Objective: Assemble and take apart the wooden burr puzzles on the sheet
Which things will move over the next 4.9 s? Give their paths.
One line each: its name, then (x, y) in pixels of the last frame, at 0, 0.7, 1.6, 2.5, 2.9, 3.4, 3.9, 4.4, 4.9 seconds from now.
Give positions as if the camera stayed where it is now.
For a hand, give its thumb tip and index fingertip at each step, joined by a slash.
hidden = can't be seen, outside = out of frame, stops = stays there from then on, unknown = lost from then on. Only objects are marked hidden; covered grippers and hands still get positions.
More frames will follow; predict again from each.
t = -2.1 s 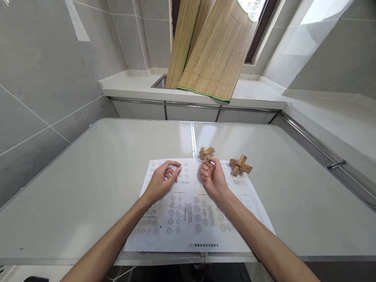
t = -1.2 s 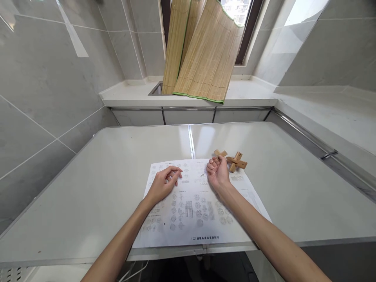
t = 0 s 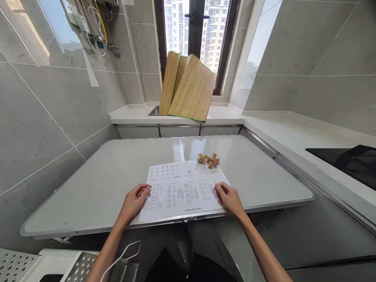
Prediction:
brown notched wooden puzzle slat: (213, 161) (213, 161) (213, 161) (213, 161) (213, 161) (213, 161) (213, 161) (213, 162) (185, 187)
brown slotted wooden puzzle slat: (213, 161) (213, 161) (213, 161) (213, 161) (213, 161) (213, 161) (213, 161) (213, 162) (184, 182)
brown notched wooden puzzle slat: (214, 161) (214, 161) (214, 161) (214, 161) (214, 161) (214, 161) (214, 161) (212, 162) (183, 186)
left hand: (151, 188)/(151, 189) (149, 190)/(149, 195) (150, 190)/(149, 196) (148, 191)/(149, 197) (147, 191)/(148, 197) (150, 190)/(150, 193) (148, 191)/(146, 197) (147, 192)/(146, 197) (184, 202)/(181, 175)
right hand: (216, 185)/(216, 193) (217, 185)/(216, 192) (218, 184)/(217, 191) (218, 185)/(217, 192) (217, 185)/(217, 192) (218, 185)/(217, 192) (214, 170)/(216, 176) (213, 159)/(216, 166) (188, 185)/(188, 190)

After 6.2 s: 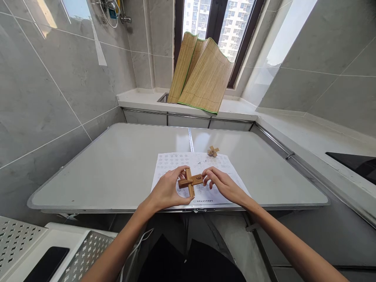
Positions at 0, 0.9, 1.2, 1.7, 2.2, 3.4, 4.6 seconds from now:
brown notched wooden puzzle slat: (187, 183) (189, 185) (187, 174) (186, 173) (173, 161) hidden (163, 158)
brown slotted wooden puzzle slat: (190, 183) (189, 175) (188, 167) (188, 164) (196, 155) (180, 151) (155, 153)
brown notched wooden puzzle slat: (194, 180) (192, 176) (191, 167) (191, 165) (196, 156) (182, 152) (183, 154)
left hand: (191, 198)/(191, 170) (190, 191)/(191, 166) (189, 179)/(192, 160) (189, 177)/(189, 175) (175, 154)/(175, 158) (172, 149)/(174, 145) (158, 165)/(158, 148)
right hand: (207, 172)/(203, 179) (198, 173)/(204, 182) (197, 165)/(201, 174) (196, 162)/(199, 170) (204, 156)/(206, 165) (190, 151)/(194, 161) (190, 152)/(194, 160)

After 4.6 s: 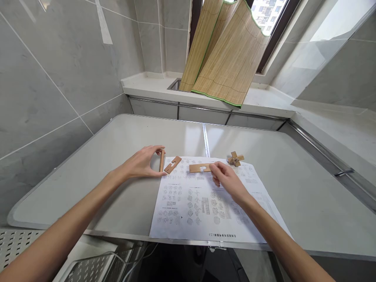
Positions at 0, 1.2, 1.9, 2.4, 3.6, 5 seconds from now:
light wooden burr puzzle: (235, 159) (235, 159) (235, 159) (229, 163) (207, 209) (198, 184)
brown notched wooden puzzle slat: (200, 168) (179, 173) stops
left hand: (165, 175)/(166, 151) (171, 184)/(174, 153) (195, 195)/(195, 188) (210, 189)/(209, 186) (212, 236)/(217, 192) (199, 180)/(200, 182)
right hand: (210, 164)/(214, 174) (195, 165)/(194, 166) (245, 164)/(245, 162) (231, 163)/(227, 165) (218, 229)/(214, 233) (213, 204)/(216, 185)

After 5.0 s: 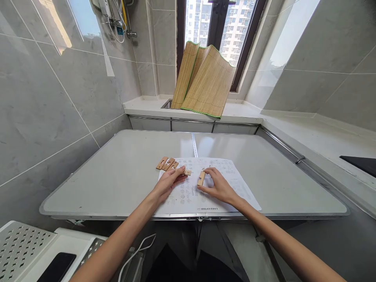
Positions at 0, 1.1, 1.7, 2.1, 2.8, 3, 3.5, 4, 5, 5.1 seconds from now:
light wooden burr puzzle: (187, 173) (200, 181) (203, 182) (201, 183) (157, 177) (159, 177) (159, 178) (162, 177) stops
left hand: (185, 166)/(187, 171) (197, 191)/(195, 173) (207, 195)/(208, 173) (206, 192)/(206, 175) (163, 181)/(156, 170) (165, 181)/(156, 169) (159, 182)/(150, 172) (152, 179)/(150, 175) stops
right hand: (199, 187)/(200, 173) (216, 180)/(219, 184) (209, 190)/(209, 189) (210, 190)/(209, 188) (211, 185)/(209, 189) (211, 184)/(209, 189) (213, 183)/(211, 188) (212, 182)/(212, 188) (213, 179)/(212, 186) (213, 179)/(213, 185)

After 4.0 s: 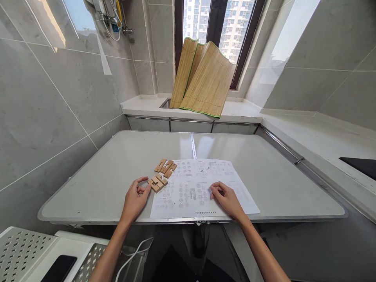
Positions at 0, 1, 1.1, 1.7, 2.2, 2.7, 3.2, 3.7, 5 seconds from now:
brown notched wooden puzzle slat: (167, 166) (167, 166) (167, 166) (167, 166) (167, 166) (167, 166) (168, 165) (181, 166) (211, 181)
brown slotted wooden puzzle slat: (160, 165) (160, 165) (160, 165) (160, 165) (160, 165) (160, 165) (162, 162) (175, 164) (198, 174)
brown notched wooden puzzle slat: (170, 170) (170, 170) (170, 170) (170, 170) (170, 170) (170, 170) (171, 169) (183, 171) (209, 188)
left hand: (151, 184)/(148, 178) (150, 185)/(148, 177) (150, 184)/(148, 176) (152, 186)/(149, 178) (151, 185)/(149, 178) (151, 184)/(149, 178) (171, 173)/(165, 165) (182, 176)/(180, 168) (197, 174)/(196, 180)
right hand: (211, 186)/(211, 191) (212, 183)/(211, 189) (212, 183)/(212, 189) (213, 183)/(213, 189) (213, 184)/(213, 190) (214, 184)/(213, 189) (213, 184)/(212, 190) (214, 184)/(214, 189) (206, 197)/(211, 177)

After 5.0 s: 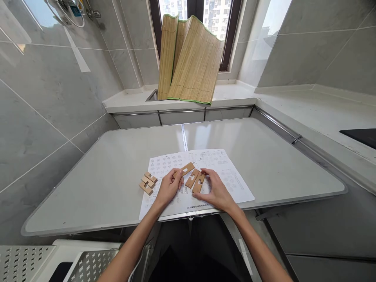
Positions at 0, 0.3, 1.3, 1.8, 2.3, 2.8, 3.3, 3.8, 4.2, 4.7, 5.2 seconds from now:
brown slotted wooden puzzle slat: (186, 169) (180, 167) (187, 171) (189, 172) (191, 173) (188, 170) (190, 171) (194, 176) stops
brown notched wooden puzzle slat: (199, 183) (206, 174) (191, 180) (194, 179) (195, 179) (193, 176) stops
left hand: (183, 171)/(184, 177) (177, 170)/(181, 172) (184, 176)/(187, 174) (186, 181)/(189, 175) (188, 184)/(191, 173) (183, 181)/(185, 169) (184, 182)/(188, 170) (188, 185)/(193, 174) (188, 186)/(193, 175) stops
right hand: (195, 193)/(200, 171) (204, 182)/(207, 166) (193, 181)/(193, 194) (195, 179)/(196, 194) (197, 179)/(197, 193) (194, 181)/(196, 190) (195, 180)/(196, 188) (194, 181)/(193, 187) stops

